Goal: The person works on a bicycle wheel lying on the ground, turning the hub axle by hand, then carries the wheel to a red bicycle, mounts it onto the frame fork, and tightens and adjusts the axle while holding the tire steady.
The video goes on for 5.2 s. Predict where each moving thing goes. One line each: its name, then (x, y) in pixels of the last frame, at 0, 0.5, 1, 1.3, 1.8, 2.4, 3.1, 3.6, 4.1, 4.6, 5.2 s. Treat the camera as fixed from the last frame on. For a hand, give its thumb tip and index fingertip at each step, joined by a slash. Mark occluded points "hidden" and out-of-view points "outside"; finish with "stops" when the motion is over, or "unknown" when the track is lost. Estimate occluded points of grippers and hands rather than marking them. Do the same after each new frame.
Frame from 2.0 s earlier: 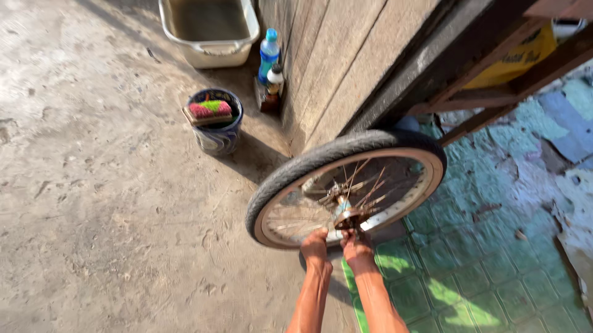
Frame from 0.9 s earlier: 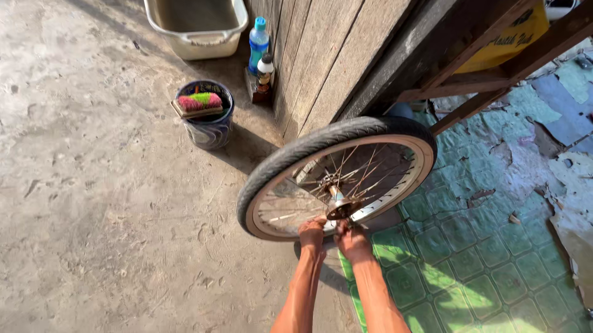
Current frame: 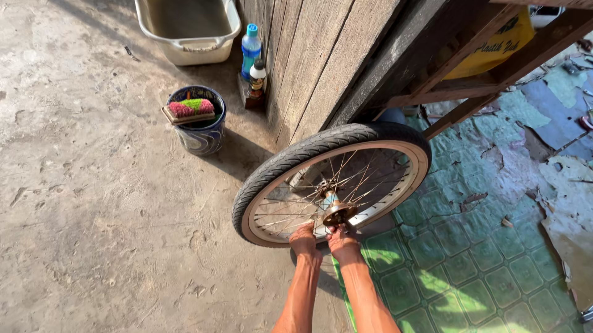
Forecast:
left hand: (312, 205)/(313, 206) (322, 212)/(323, 209) (311, 204)/(309, 204) (314, 211)/(316, 213) (314, 207)/(312, 209) (321, 214)/(320, 214) (320, 203)/(316, 209) (318, 204)/(319, 204) (311, 205)/(313, 206) (315, 205)/(313, 215) (318, 209)/(318, 217)
right hand: (341, 203)/(335, 199) (338, 202)/(332, 192) (340, 197)/(331, 195) (326, 198)/(323, 198) (340, 204)/(337, 203) (334, 203)/(331, 206) (327, 209)/(332, 215) (333, 207)/(328, 209) (348, 205)/(339, 202) (338, 196)/(334, 203) (340, 200)/(336, 207)

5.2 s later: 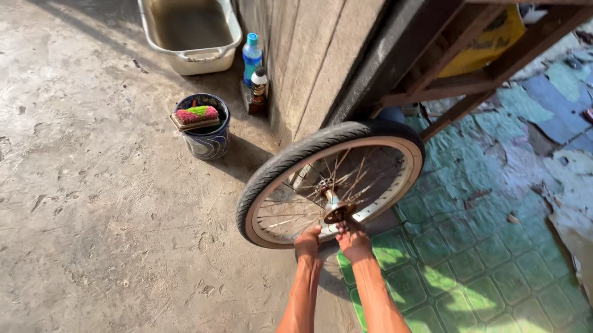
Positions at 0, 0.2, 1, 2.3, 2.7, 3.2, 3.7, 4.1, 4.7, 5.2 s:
right hand: (343, 201)/(340, 207) (338, 200)/(331, 204) (336, 209)/(326, 203) (348, 199)/(335, 203) (338, 202)/(335, 202) (338, 206)/(333, 207) (332, 209)/(333, 215) (338, 206)/(333, 209) (343, 201)/(335, 202) (337, 205)/(332, 202)

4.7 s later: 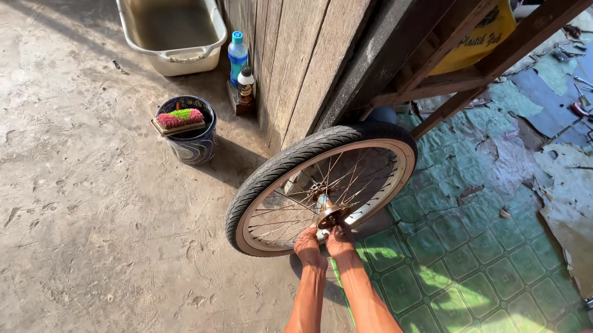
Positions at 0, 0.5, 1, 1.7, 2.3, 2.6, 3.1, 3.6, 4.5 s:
bicycle wheel with black tire: (322, 191) (322, 191) (322, 191) (322, 191) (322, 234) (317, 242) (316, 256) (338, 209) (333, 207)
small grey sandpaper strip: (326, 232) (329, 234) (333, 231) (334, 239) hidden hidden hidden (417, 243) (383, 225)
left hand: (312, 216)/(313, 212) (314, 213)/(314, 216) (321, 213)/(320, 213) (305, 197)/(305, 201) (290, 223)/(268, 215) (272, 235)/(252, 226) (266, 256)/(242, 240) (333, 196)/(307, 186) (339, 179)/(318, 164)
right hand: (336, 202)/(328, 203) (330, 206)/(325, 204) (333, 207)/(331, 214) (341, 228)/(343, 239) (424, 224)/(417, 222) (430, 233)/(422, 223) (425, 244)/(419, 239) (410, 235)/(407, 239) (375, 213)/(383, 217)

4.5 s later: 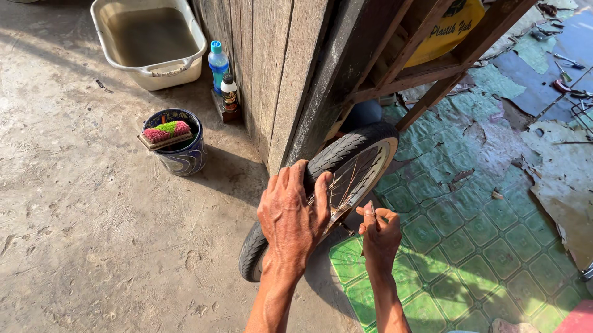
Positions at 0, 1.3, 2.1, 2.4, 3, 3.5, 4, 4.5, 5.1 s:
bicycle wheel with black tire: (321, 203) (314, 197) (333, 193) (375, 194) (524, 196) outside outside outside outside
small grey sandpaper strip: (378, 217) hidden hidden hidden hidden outside outside outside outside
left hand: (326, 176)/(305, 163) (315, 169)/(285, 160) (308, 199)/(291, 167) unknown
right hand: (368, 206)/(377, 210) (359, 164)/(361, 164) (338, 182)/(345, 190) (351, 183)/(351, 184) (480, 217)/(477, 214) outside outside outside outside

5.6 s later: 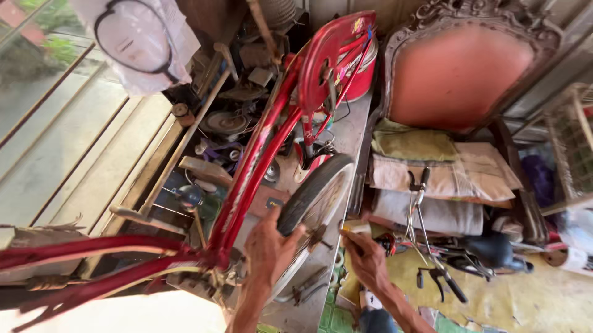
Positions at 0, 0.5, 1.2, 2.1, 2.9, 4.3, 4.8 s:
small grey sandpaper strip: (343, 228) (325, 223) (329, 225) (334, 188) (336, 186) (329, 186) (327, 207)
left hand: (303, 226)/(282, 213) (309, 211)/(281, 212) (310, 215)/(284, 219) (315, 206)/(291, 205) (321, 204)/(292, 199) stops
right hand: (346, 242)/(343, 231) (329, 232)/(324, 226) (334, 225)/(335, 217) (326, 190)/(329, 188) (329, 185)/(331, 184) (322, 188)/(327, 196) (325, 194)/(328, 196)

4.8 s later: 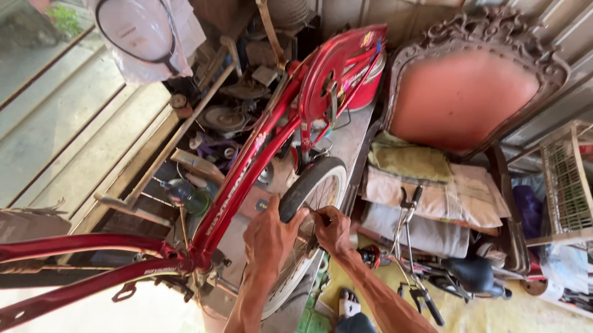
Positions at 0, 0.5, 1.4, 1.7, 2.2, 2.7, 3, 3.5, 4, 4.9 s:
small grey sandpaper strip: (317, 215) (326, 191) (315, 204) (310, 210) (312, 187) (309, 212) (312, 205) (316, 204) (313, 191) (344, 231)
left hand: (307, 211)/(281, 203) (307, 210)/(282, 202) (300, 203)/(275, 197) (290, 207)/(268, 205) (287, 210)/(265, 210) (291, 206)/(268, 200) (294, 208)/(272, 205) (297, 210)/(271, 206) (295, 208)/(269, 207) (303, 201)/(276, 196)
right hand: (316, 201)/(318, 203) (317, 199)/(318, 203) (311, 194)/(316, 197) (305, 199)/(303, 200) (302, 193)/(303, 198) (303, 198)/(309, 201) (307, 197)/(309, 201) (307, 198)/(310, 198) (309, 196)/(308, 197) (344, 229)/(344, 227)

